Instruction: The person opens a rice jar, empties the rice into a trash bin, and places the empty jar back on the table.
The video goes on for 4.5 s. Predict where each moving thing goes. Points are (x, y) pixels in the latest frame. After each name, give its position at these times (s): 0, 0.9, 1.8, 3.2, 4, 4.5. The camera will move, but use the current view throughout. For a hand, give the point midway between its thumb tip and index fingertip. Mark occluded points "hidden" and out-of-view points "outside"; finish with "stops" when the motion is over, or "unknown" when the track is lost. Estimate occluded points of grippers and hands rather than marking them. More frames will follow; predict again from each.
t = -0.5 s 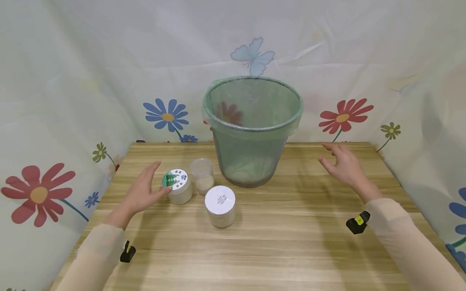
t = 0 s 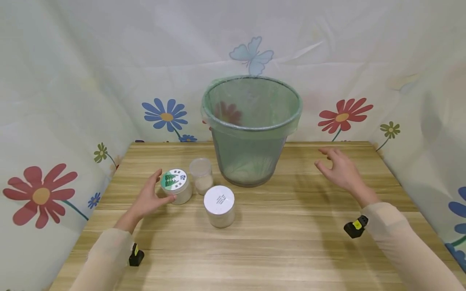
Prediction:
clear plastic rice jar: (178, 192) (178, 191) (174, 187) (175, 181) (191, 177) (206, 176)
jar lid with green tree label: (173, 179) (174, 180) (171, 175) (179, 169) (198, 164) (215, 166)
left hand: (174, 181) (182, 186) (177, 183) (181, 179) (198, 174) (212, 175)
right hand: (318, 156) (306, 162) (300, 164) (284, 168) (271, 166) (264, 164)

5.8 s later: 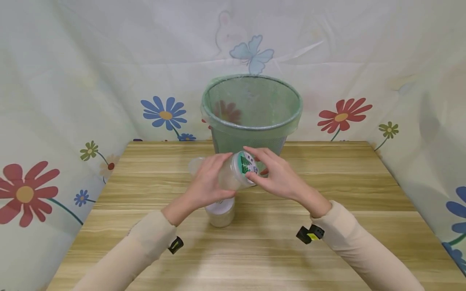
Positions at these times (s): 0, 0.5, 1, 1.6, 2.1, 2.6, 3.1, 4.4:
clear plastic rice jar: (232, 172) (235, 172) (238, 172) (239, 174) (241, 175) stops
jar lid with green tree label: (247, 167) (253, 166) (254, 168) (257, 168) (259, 169) (259, 170) (258, 174) (256, 174)
left hand: (238, 172) (242, 172) (244, 173) (247, 174) stops
right hand: (249, 161) (249, 163) (251, 166) (254, 167) (256, 168) (255, 169) (255, 173) (258, 167)

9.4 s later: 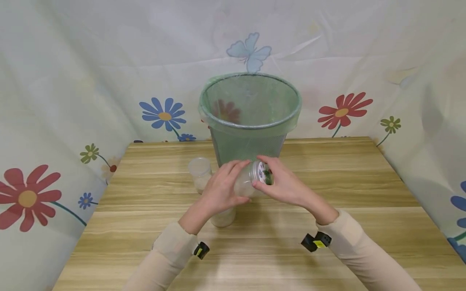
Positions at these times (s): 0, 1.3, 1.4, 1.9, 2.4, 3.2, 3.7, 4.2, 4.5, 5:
clear plastic rice jar: (245, 179) (244, 180) (244, 180) (243, 179) (242, 178) (241, 176) (237, 174) (231, 171) (227, 170) (220, 168)
jar lid with green tree label: (264, 174) (262, 178) (262, 176) (263, 175) (262, 176) (266, 172) (272, 174) (275, 177) (274, 179) (278, 178)
left hand: (253, 180) (252, 181) (252, 180) (252, 180) (249, 178) (246, 176) (239, 173) (232, 171) (229, 170) (222, 168)
right hand: (259, 169) (256, 176) (257, 171) (257, 172) (257, 175) (263, 171) (269, 172) (271, 175) stops

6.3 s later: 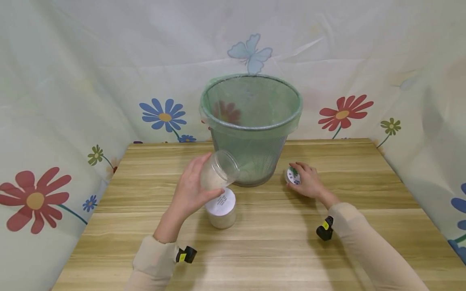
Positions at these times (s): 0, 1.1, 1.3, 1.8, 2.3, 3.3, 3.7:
clear plastic rice jar: (218, 172) (219, 174) (220, 174) (216, 173) (206, 164) (177, 140) (171, 121)
left hand: (221, 171) (221, 174) (221, 173) (218, 172) (208, 164) (179, 140) (174, 125)
right hand: (292, 172) (292, 174) (292, 174) (292, 170) (298, 161) (305, 137) (306, 125)

